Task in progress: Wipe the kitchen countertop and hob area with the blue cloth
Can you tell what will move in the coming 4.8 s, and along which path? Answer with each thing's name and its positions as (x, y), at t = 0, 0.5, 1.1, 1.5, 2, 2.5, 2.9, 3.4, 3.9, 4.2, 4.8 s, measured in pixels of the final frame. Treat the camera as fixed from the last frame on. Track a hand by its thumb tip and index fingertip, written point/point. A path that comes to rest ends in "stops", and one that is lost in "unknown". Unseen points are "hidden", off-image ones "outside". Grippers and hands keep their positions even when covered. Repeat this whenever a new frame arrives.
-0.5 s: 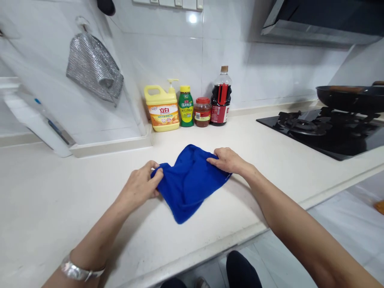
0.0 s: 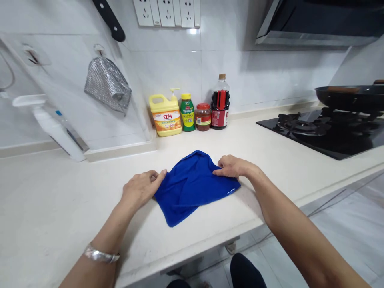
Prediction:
blue cloth: (192, 186) (192, 189) (190, 183) (187, 182) (182, 186) (185, 186) (185, 186) (187, 185) (187, 186) (184, 187) (185, 180)
left hand: (167, 172)/(160, 182) (154, 167)/(153, 166) (201, 192)/(206, 181) (224, 194)/(228, 195) (150, 168)/(151, 172) (149, 169)/(146, 170) (170, 189)/(165, 189) (169, 212)/(168, 210) (164, 215)/(162, 218) (172, 186)/(168, 172) (170, 180)/(168, 167)
right hand: (213, 173)/(221, 176) (211, 155)/(220, 167) (208, 152)/(209, 157) (209, 147)/(209, 155) (208, 151)/(211, 159) (210, 165)/(213, 167) (210, 170)/(215, 171) (211, 170)/(215, 169) (209, 169)/(216, 170) (210, 171)/(217, 173) (211, 175)/(222, 181)

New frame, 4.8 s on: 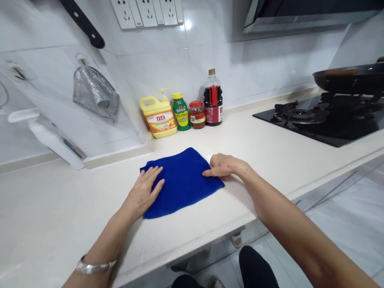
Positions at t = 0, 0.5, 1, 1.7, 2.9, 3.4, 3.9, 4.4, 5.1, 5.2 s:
blue cloth: (179, 181) (158, 185) (156, 186) (172, 190) (180, 186) (182, 208) (169, 200) (176, 185) (175, 185) (179, 181)
left hand: (164, 181)/(163, 168) (130, 177)/(133, 168) (161, 183)/(160, 170) (169, 183)/(165, 169) (164, 183)/(166, 175) (164, 181)/(167, 171) (149, 169)/(166, 176) (159, 181)/(163, 175) (165, 183)/(167, 168) (171, 187)/(170, 170)
right hand: (204, 174)/(216, 178) (195, 169)/(195, 168) (192, 172)/(184, 168) (196, 163)/(197, 160) (197, 251)/(179, 215) (210, 265)/(170, 260) (180, 183)/(173, 180) (181, 165)/(181, 165) (174, 171)/(170, 160) (169, 182)/(168, 168)

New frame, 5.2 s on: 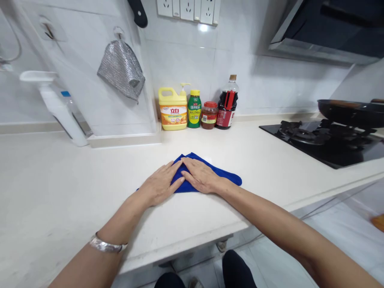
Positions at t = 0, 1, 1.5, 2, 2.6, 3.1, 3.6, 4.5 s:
blue cloth: (191, 174) (189, 172) (199, 187) (201, 189) (201, 169) (203, 160) (205, 169) (211, 166)
left hand: (184, 178)/(181, 162) (182, 176)/(179, 163) (188, 193)/(185, 175) (190, 195)/(187, 176) (190, 170)/(189, 159) (194, 161)/(193, 152) (195, 173)/(192, 161) (218, 162)/(212, 152)
right hand: (182, 173)/(180, 160) (180, 173)/(179, 161) (187, 189)/(184, 172) (189, 192)/(187, 173) (191, 169)/(189, 157) (194, 159)/(192, 150) (195, 170)/(193, 158) (209, 168)/(204, 154)

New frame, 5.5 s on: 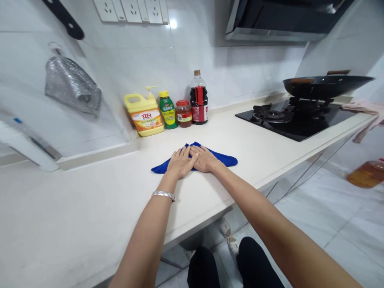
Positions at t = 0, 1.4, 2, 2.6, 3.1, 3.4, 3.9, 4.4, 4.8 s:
blue cloth: (194, 160) (160, 188) (154, 173) (171, 162) (181, 172) (190, 180) (214, 168) (208, 153) (198, 149)
left hand: (197, 154)/(189, 147) (147, 182)/(153, 173) (137, 179)/(142, 170) (128, 178)/(135, 170) (124, 178)/(131, 173) (121, 177)/(130, 173) (132, 181)/(140, 179) (137, 181)/(144, 178) (137, 182)/(144, 178)
right hand: (187, 160)/(186, 150) (150, 193)/(145, 182) (146, 176)/(141, 169) (165, 160)/(163, 154) (171, 173)/(168, 164) (185, 182)/(178, 171) (207, 167)/(201, 159) (202, 152)/(201, 146) (190, 148)/(193, 143)

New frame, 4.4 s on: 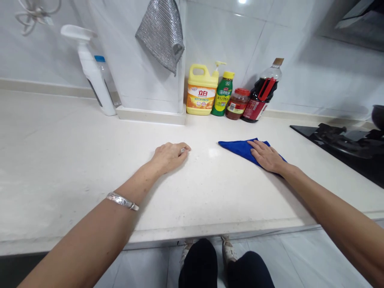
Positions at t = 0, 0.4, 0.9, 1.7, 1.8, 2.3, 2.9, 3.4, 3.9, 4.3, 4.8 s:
blue cloth: (256, 153) (242, 144) (228, 147) (224, 152) (224, 153) (225, 156) (225, 156) (225, 157) (225, 157) (226, 156) (230, 149)
right hand: (251, 149)/(248, 142) (237, 140)/(238, 136) (220, 143)/(218, 136) (217, 150)/(213, 142) (217, 151)/(213, 142) unknown

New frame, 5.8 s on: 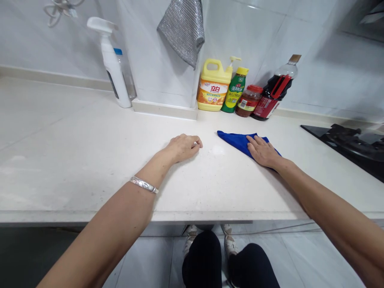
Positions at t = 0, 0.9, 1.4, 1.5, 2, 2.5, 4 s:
blue cloth: (250, 146) (253, 164) (241, 163) (238, 162) (230, 153) (231, 149) (237, 149)
left hand: (197, 146)/(201, 148) (197, 143)/(199, 142) (198, 141)/(199, 144) (199, 141)/(199, 144) (201, 140)/(199, 144) (202, 140)/(199, 144) (201, 143)/(200, 139)
right hand: (247, 144)/(247, 137) (244, 160)/(241, 149) (230, 161)/(227, 149) (229, 161)/(227, 148) (221, 151)/(217, 141) (221, 147)/(217, 138) (229, 145)/(228, 137)

